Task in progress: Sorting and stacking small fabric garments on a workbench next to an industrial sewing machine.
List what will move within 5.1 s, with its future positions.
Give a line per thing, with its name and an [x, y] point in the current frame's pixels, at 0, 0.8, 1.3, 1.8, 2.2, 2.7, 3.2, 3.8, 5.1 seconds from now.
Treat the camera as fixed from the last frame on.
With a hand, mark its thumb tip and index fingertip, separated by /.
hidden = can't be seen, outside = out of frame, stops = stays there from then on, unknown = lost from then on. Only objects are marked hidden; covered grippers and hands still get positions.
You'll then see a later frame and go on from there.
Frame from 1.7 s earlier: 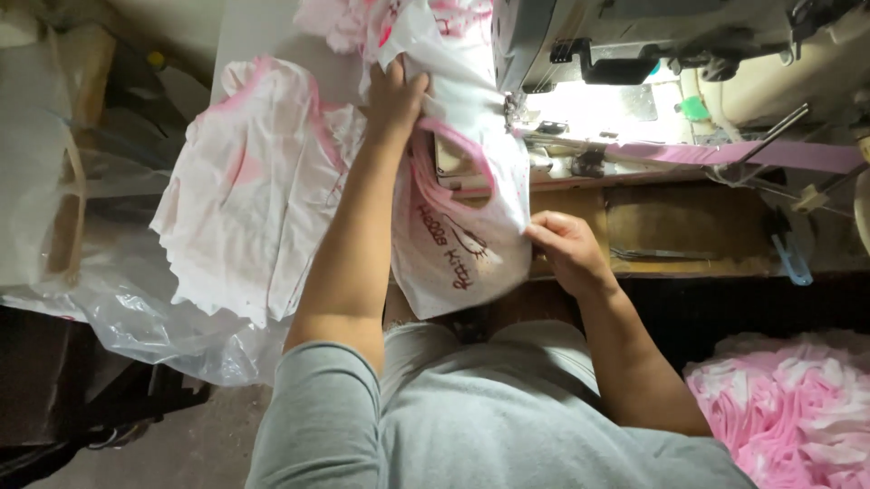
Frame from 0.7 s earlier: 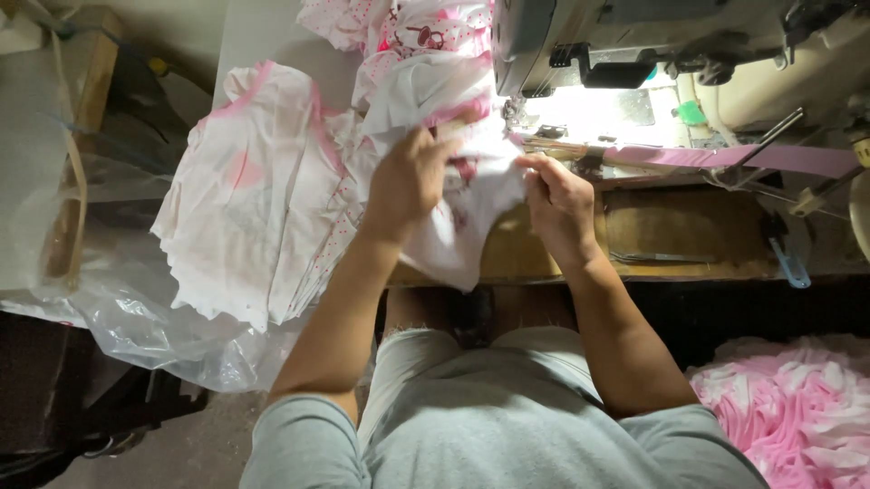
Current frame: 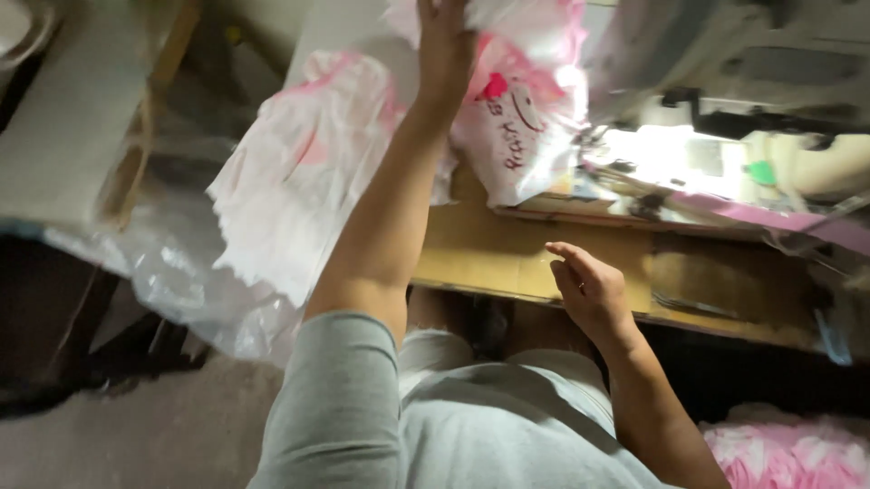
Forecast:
white Hello Kitty top with pink trim: [306, 170] [315, 160] [324, 168] [322, 165] [322, 180] [325, 180] [341, 143] [533, 258] [554, 235]
left hand: [465, 44]/outside [325, 238]/[333, 234] [316, 234]/[316, 221] [323, 200]/[330, 186] [342, 249]/[348, 243] [359, 259]/[353, 258] [308, 191]/[268, 198] [556, 206]/[559, 178] [549, 210]/[551, 203]
right hand: [557, 266]/[550, 250] [386, 195]/[369, 185] [436, 150]/[434, 145] [419, 170]/[397, 160] [430, 169]/[408, 163] [418, 204]/[399, 175] [428, 197]/[422, 164] [600, 277]/[593, 278] [603, 260]/[602, 264]

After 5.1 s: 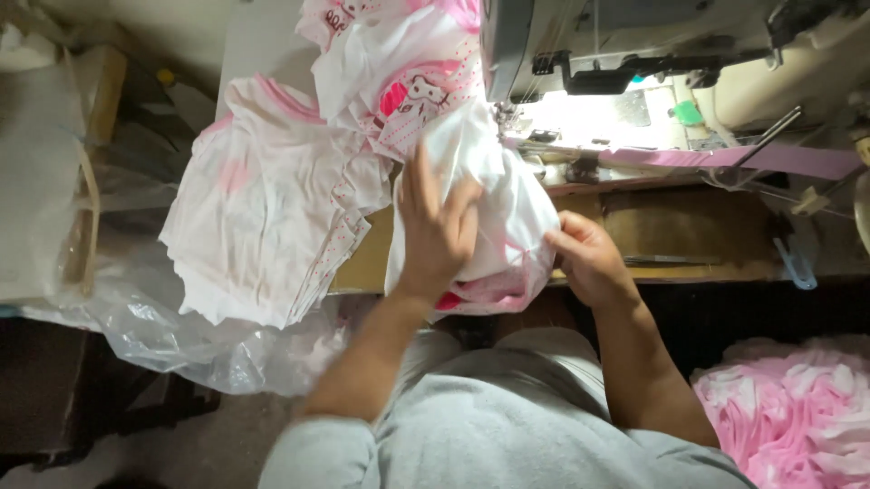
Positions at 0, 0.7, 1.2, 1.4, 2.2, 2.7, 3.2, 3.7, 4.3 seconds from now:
white Hello Kitty top with pink trim: [483, 217] [455, 193] [446, 183] [445, 185] [435, 130] [407, 113] stops
white Hello Kitty top with pink trim: [269, 201] [269, 201] [269, 201] [269, 201] [269, 201] [260, 202] [232, 189] [449, 247] [479, 237]
left hand: [470, 194]/[471, 186] [412, 102]/[409, 98] [455, 248]/[472, 202] [441, 253]/[470, 213] [425, 85]/[414, 62] [312, 243]/[309, 240] [238, 266]/[218, 260] [479, 196]/[492, 165] [470, 193]/[482, 177]
right hand: [546, 230]/[546, 234] [516, 244]/[515, 252] [507, 241]/[518, 237] [529, 234]/[536, 212] [489, 170]/[494, 164] [384, 147]/[386, 151] [329, 182]/[316, 175] [525, 243]/[519, 242] [542, 231]/[542, 235]

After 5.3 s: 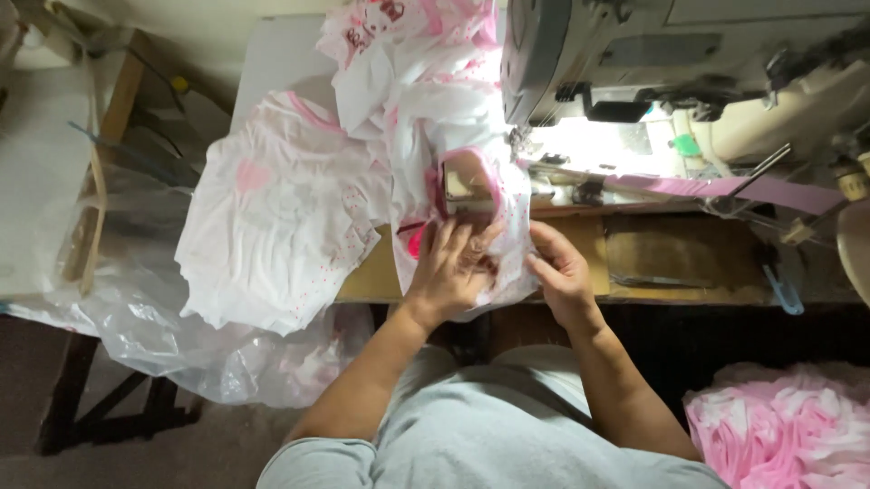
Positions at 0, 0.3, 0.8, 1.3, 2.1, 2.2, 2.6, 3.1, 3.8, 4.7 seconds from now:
white Hello Kitty top with pink trim: [462, 204] [463, 192] [455, 152] [432, 123] [432, 123] [432, 123] [432, 123] [432, 123] hidden hidden
white Hello Kitty top with pink trim: [279, 215] [279, 215] [279, 215] [270, 203] [437, 275] [459, 266] [482, 255] [480, 236] [469, 201] [426, 174]
left hand: [491, 264]/[502, 224] [446, 226]/[476, 209] [429, 136]/[440, 104] [321, 244]/[321, 240] [495, 220]/[510, 194] [497, 215]/[508, 187] [522, 185]/[517, 155] [449, 202]/[438, 178] [441, 157]/[420, 121] [431, 202]/[426, 153]
right hand: [526, 255]/[525, 220] [525, 221]/[530, 194] [495, 190]/[493, 178] [389, 147]/[395, 137] [514, 257]/[506, 251] [534, 266]/[527, 262] [566, 247]/[565, 255] [550, 262]/[545, 268] [536, 241]/[528, 217] [486, 195]/[478, 176]

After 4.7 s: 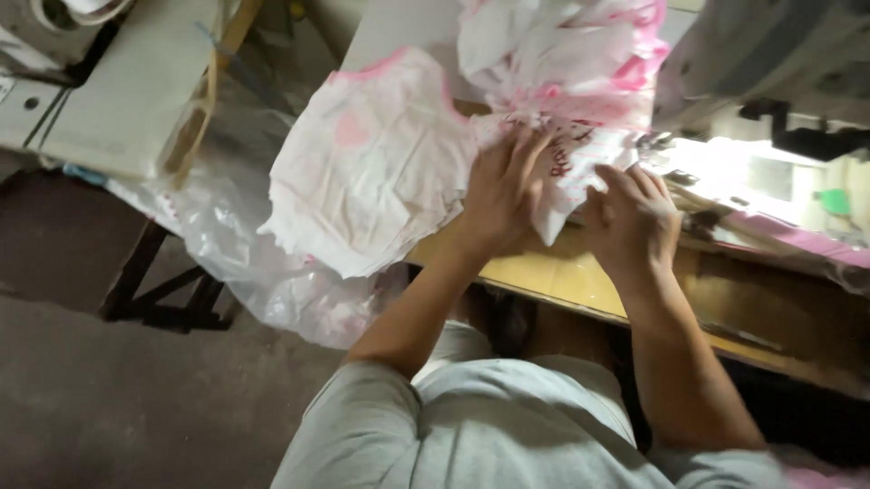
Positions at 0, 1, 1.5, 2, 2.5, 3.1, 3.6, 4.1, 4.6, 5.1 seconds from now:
white Hello Kitty top with pink trim: [564, 149] [604, 99] [604, 99] [604, 99] [604, 99] hidden hidden hidden hidden hidden
white Hello Kitty top with pink trim: [370, 160] [385, 142] [544, 243] [566, 243] [558, 223] [565, 204] [573, 182] [557, 141] [542, 116] [542, 116]
white Hello Kitty top with pink trim: hidden [402, 164] [402, 164] [402, 164] [402, 164] [402, 164] [402, 164] [402, 164] [402, 164] [363, 159]
left hand: [539, 181]/[550, 129] [447, 148]/[444, 135] [605, 208]/[623, 176] [614, 198]/[619, 181] [564, 138]/[544, 104] [542, 263]/[584, 226] [530, 223]/[579, 214] [532, 120]/[521, 76] [458, 47]/outside [400, 214]/[409, 213]
right hand: [594, 190]/[594, 168] [507, 224]/[511, 197] [636, 280]/[633, 271] [636, 271]/[637, 272] [609, 285]/[604, 292] [617, 258]/[630, 264] [625, 239]/[633, 216] [626, 241]/[625, 214] [567, 284]/[560, 264] [450, 218]/[432, 188]

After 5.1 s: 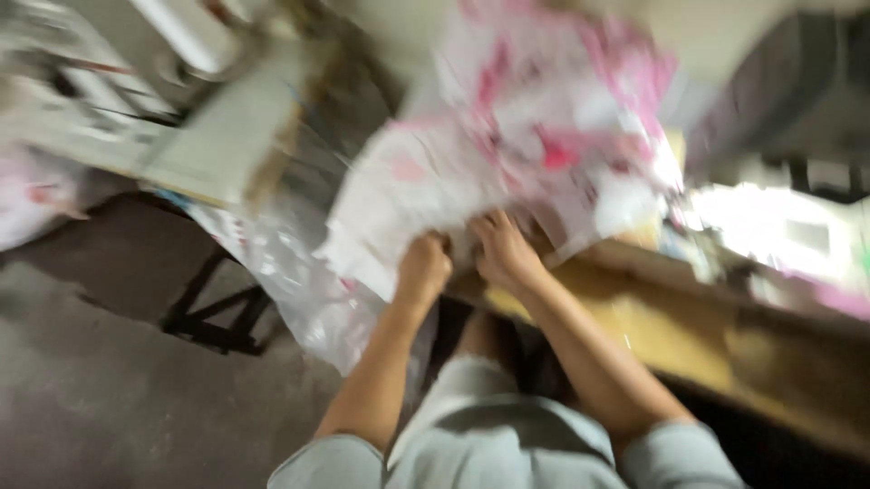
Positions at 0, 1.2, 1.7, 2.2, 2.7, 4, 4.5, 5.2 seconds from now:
white Hello Kitty top with pink trim: [415, 197] [401, 215] [395, 215] [385, 222] [372, 226] [384, 217] [389, 216] [400, 218]
left hand: [439, 251]/[447, 251] [427, 233]/[431, 231] [424, 234]/[429, 230] [428, 233]/[432, 231] [415, 241]/[420, 243] [424, 235]/[432, 234] [424, 239]/[431, 236] [412, 243]/[406, 247]
right hand: [486, 256]/[471, 227] [498, 232]/[489, 223] [497, 234]/[489, 222] [503, 236]/[496, 224] [501, 239]/[491, 223] [502, 238]/[493, 228] [504, 238]/[500, 240] [504, 231]/[503, 217]

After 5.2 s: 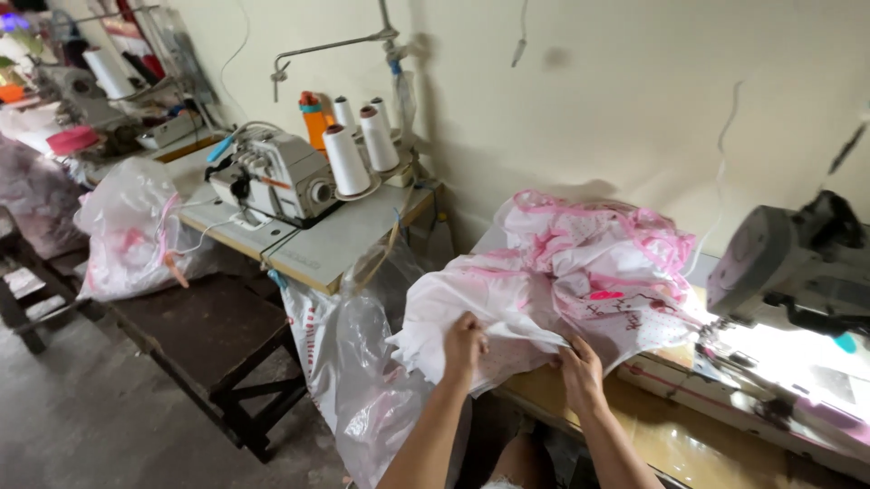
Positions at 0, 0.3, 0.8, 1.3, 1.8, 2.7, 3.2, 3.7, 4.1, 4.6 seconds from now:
white Hello Kitty top with pink trim: [476, 312] [524, 307] [629, 403] [631, 405] [647, 399] [655, 353] [658, 334] [647, 300] stops
white Hello Kitty top with pink trim: hidden [462, 321] [462, 321] [462, 321] [462, 321] [462, 321] [462, 321] [462, 321] [474, 317] [508, 293]
left hand: [480, 337]/[477, 338] [536, 262]/[524, 265] [677, 368]/[690, 357] [689, 375]/[702, 357] [639, 397]/[657, 382] [644, 398]/[683, 382] [624, 328]/[654, 315] [571, 361]/[575, 345] [487, 368]/[484, 364] [526, 279]/[516, 271]
right hand: [558, 343]/[558, 332] [590, 371]/[593, 361] [687, 437]/[676, 432] [721, 454]/[715, 456] [715, 458]/[715, 458] [693, 438]/[699, 410] [713, 382]/[704, 371] [613, 335]/[614, 335] [522, 342]/[518, 324] [607, 350]/[605, 332]

